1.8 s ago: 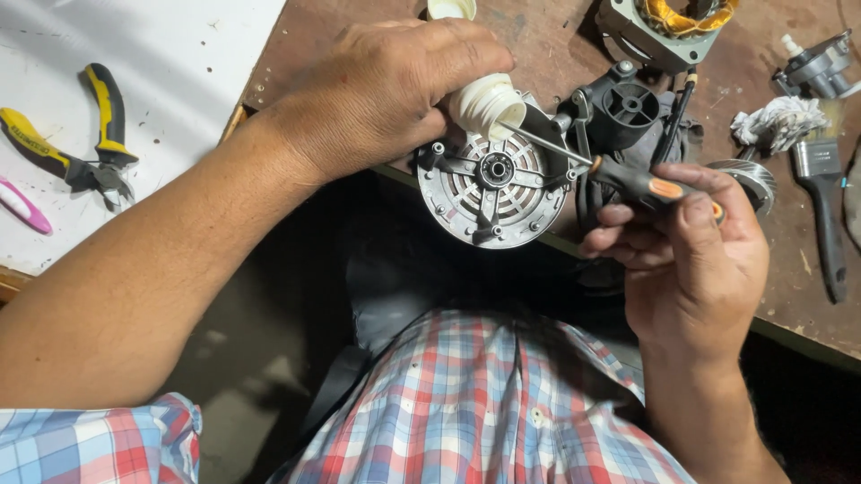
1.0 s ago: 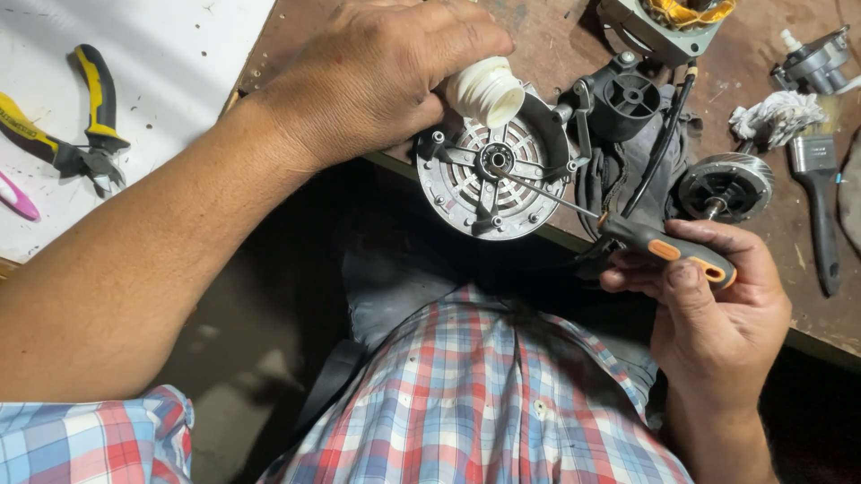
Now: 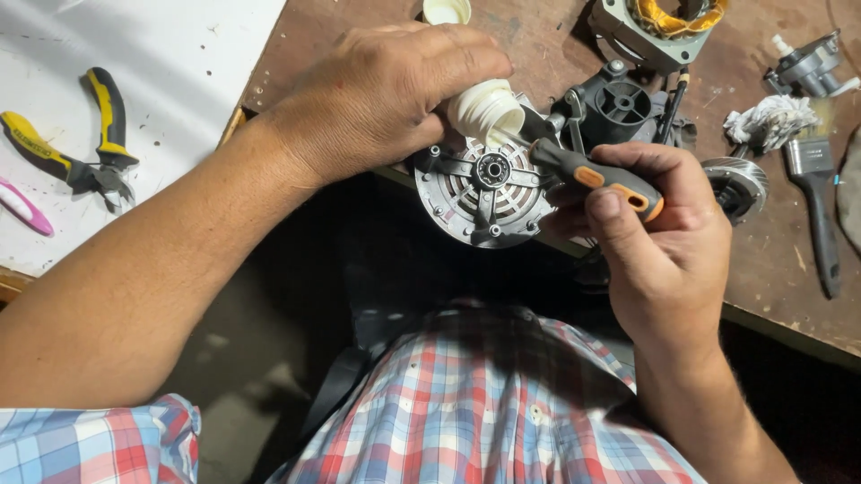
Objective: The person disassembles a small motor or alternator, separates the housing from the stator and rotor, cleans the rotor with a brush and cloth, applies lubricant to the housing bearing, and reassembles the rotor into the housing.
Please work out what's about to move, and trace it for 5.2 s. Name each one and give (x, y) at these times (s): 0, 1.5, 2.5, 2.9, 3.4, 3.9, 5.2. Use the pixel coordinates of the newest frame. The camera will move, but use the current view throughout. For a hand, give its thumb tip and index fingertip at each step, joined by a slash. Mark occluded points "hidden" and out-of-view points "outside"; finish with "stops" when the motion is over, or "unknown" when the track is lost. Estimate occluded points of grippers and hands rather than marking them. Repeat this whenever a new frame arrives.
screwdriver with black and orange handle: (554, 156) (603, 252) (603, 167) (656, 214) (617, 237) (611, 241) (589, 236)
left hand: (427, 113)/(502, 76) (442, 108)/(499, 68) (426, 111)/(500, 73) (437, 115)/(493, 76) (443, 103)/(501, 65) stops
right hand: (599, 194)/(604, 162) (652, 309)/(671, 267) (697, 198)/(669, 174) (756, 257)/(727, 228) (674, 292)/(685, 253) (657, 302)/(677, 260) (632, 294)/(654, 250)

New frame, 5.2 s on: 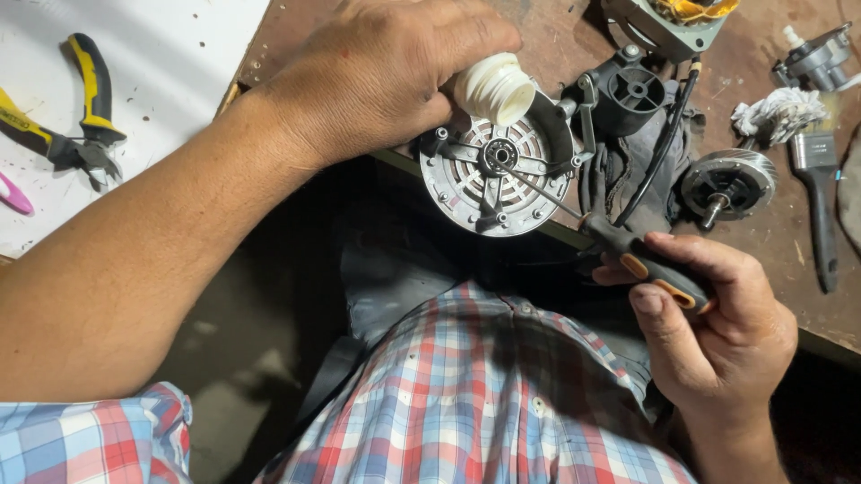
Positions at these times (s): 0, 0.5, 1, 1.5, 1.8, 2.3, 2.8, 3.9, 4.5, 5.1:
screwdriver with black and orange handle: (597, 227) (618, 178) (623, 162) (642, 210) (625, 211) (604, 225) (597, 224) (668, 195) (731, 198) outside
small white plastic bottle: (480, 83) (481, 88) (480, 86) (476, 81) (478, 82) (480, 85) (484, 83) (473, 74) outside outside
left hand: (450, 92)/(514, 43) (457, 97)/(510, 67) (454, 99)/(509, 56) (449, 98)/(506, 42) (459, 90)/(509, 44) (464, 89)/(508, 58) (455, 92)/(514, 49) (433, 89)/(500, 44) (422, 19)/outside outside
right hand: (641, 287)/(663, 243) (666, 244)/(697, 197) (725, 203)/(687, 175) (736, 246)/(710, 222) (701, 260)/(696, 228) (658, 289)/(672, 248) (637, 287)/(658, 242) (741, 279)/(765, 227) (781, 271)/(783, 221) outside

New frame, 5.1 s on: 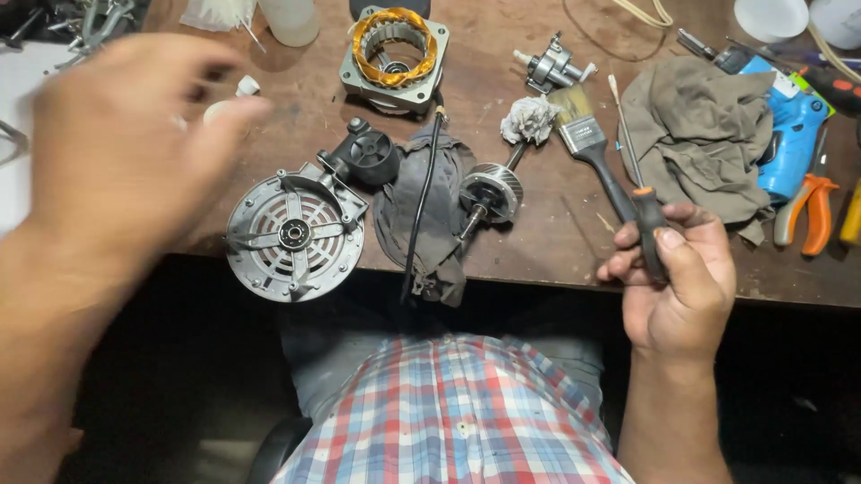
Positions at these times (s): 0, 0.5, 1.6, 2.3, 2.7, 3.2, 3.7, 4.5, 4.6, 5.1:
screwdriver with black and orange handle: (643, 192) (618, 181) (591, 194) outside outside (485, 13) stops
small white plastic bottle: (153, 116) (145, 117) (145, 117) (145, 117) (157, 101) (177, 99) (172, 99) (190, 124) (191, 120) (189, 115)
white bottle cap: (217, 113) (217, 113) (217, 113) (217, 113) (217, 113) (174, 95) (123, 73) (271, 141) stops
crumpled stained white rag: (530, 120) (544, 93) (591, 102) (520, 94) (520, 94) (520, 94) (520, 94) (520, 94) (520, 94) (533, 92)
left hand: (258, 109)/(236, 63) (533, 84)/(527, 76) (615, 103)/(588, 119) (189, 62)/(179, 109) (211, 137)/(128, 63) (213, 131)/(176, 87) (198, 130)/(176, 106) (220, 151)/(179, 101) (225, 150)/(178, 102) (227, 144)/(179, 110)
right hand: (664, 236)/(669, 215) (640, 213)/(637, 196) (589, 238)/(611, 214) (590, 21)/outside (396, 54)/(399, 18) (232, 131)/(210, 113) (159, 96)/(112, 55) (393, 9)/outside outside (541, 117)/(536, 79)

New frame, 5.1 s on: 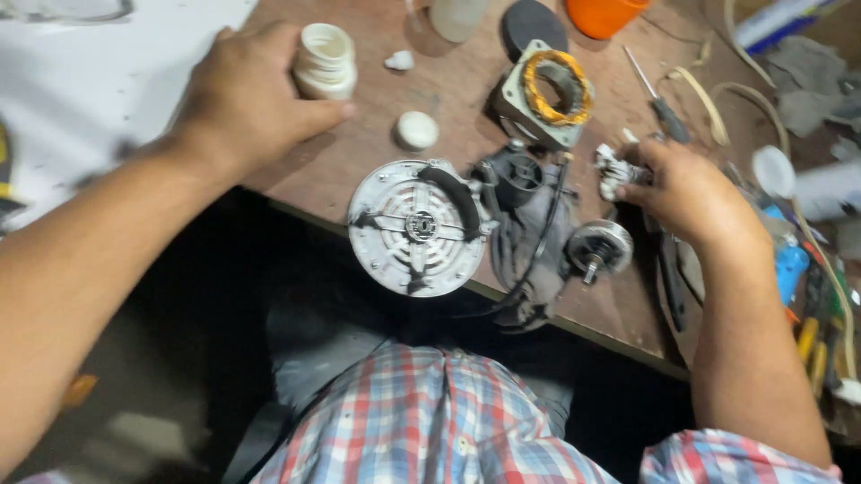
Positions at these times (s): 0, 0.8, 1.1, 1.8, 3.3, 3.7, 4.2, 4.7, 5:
small white plastic bottle: (324, 69) (344, 67) (351, 91) (354, 58) (325, 38) (329, 35) (330, 55) (331, 46) (330, 66)
crumpled stained white rag: (618, 172) (375, 34) (388, 59) (369, 2) (352, 38) outside (344, 21) (339, 27) (336, 30)
left hand: (348, 113)/(307, 56) (371, 121)/(378, 85) (384, 163)/(382, 119) (387, 100)/(361, 64) (295, 80)/(303, 60) (394, 92)/(336, 29) (373, 100)/(353, 65) (381, 82)/(341, 54) (369, 109)/(322, 47)
right hand: (621, 196)/(623, 162) (395, 62)/(390, 16) (379, 87)/(380, 33) (347, 15)/outside (343, 72)/(364, 81) outside (355, 24)/(357, 13) outside (392, 69)/(408, 37)

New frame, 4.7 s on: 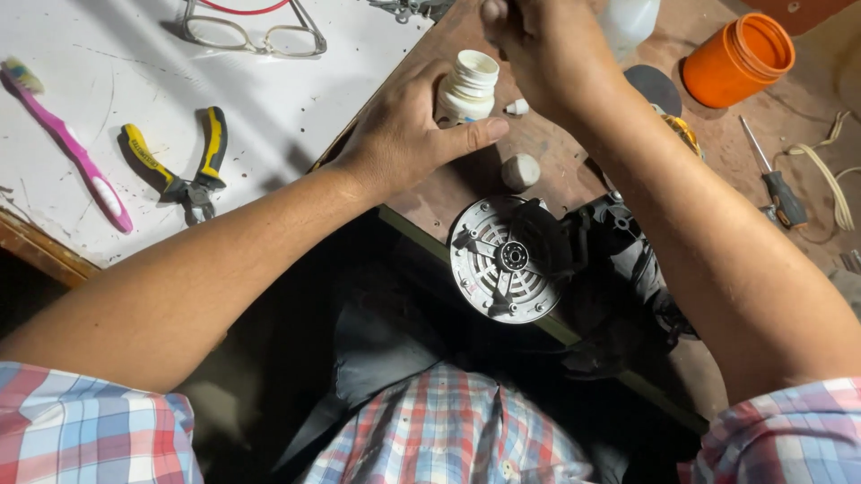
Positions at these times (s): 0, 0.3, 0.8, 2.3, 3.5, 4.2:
small white plastic bottle: (467, 94) (455, 108) (458, 119) (459, 122) (370, 42) (374, 41)
white bottle cap: (521, 171) (521, 171) (471, 104) (458, 104) hidden hidden
crumpled stained white rag: (470, 77) (465, 78) (465, 78) (465, 78) (465, 78) (474, 105)
left hand: (503, 128)/(470, 100) (479, 147)/(450, 91) (482, 163)/(455, 114) (483, 154)/(445, 121) (392, 58)/(346, 53) (470, 109)/(470, 109)
right hand: (492, 6)/(508, 36) (508, 115)/(526, 90) (500, 119)/(469, 85) (484, 92)/(493, 81) (761, 349)/(784, 292) (797, 392)/(796, 373)

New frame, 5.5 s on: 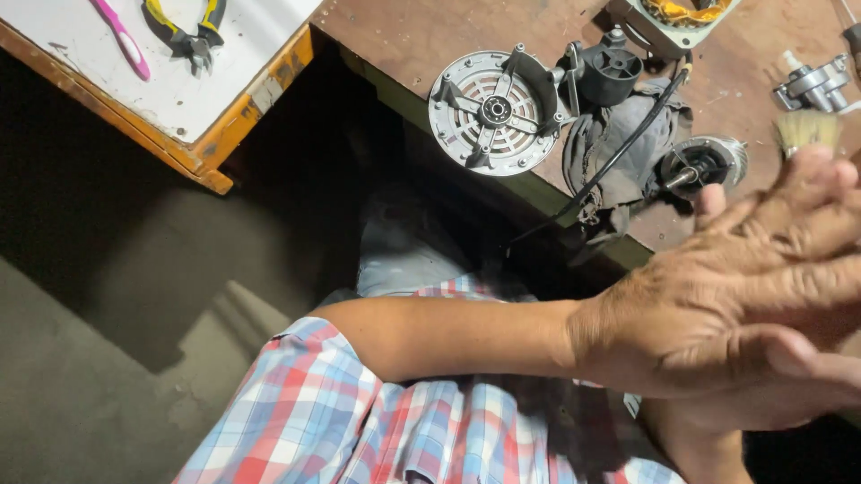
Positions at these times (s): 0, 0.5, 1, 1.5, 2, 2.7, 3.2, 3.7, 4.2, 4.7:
crumpled stained white rag: hidden hidden (586, 225) (535, 125) (537, 127) (511, 80) (508, 76) (505, 72) (780, 193) (603, 164)
left hand: (788, 306)/(841, 198) (723, 291)/(797, 220) (580, 247)/(587, 177) (461, 172)/(505, 67) (475, 170)/(504, 84) (481, 166)/(499, 74) (486, 171)/(505, 22) (487, 162)/(501, 29) (474, 168)/(498, 53) (465, 160)/(501, 58)
right hand: (828, 366)/(859, 252) outside (583, 227)/(593, 195) (527, 129)/(531, 120) (544, 129)/(547, 115) (527, 80)/(530, 89) (506, 100)/(510, 91) (500, 83)/(502, 73) (793, 207)/(814, 194) (618, 179)/(629, 164)

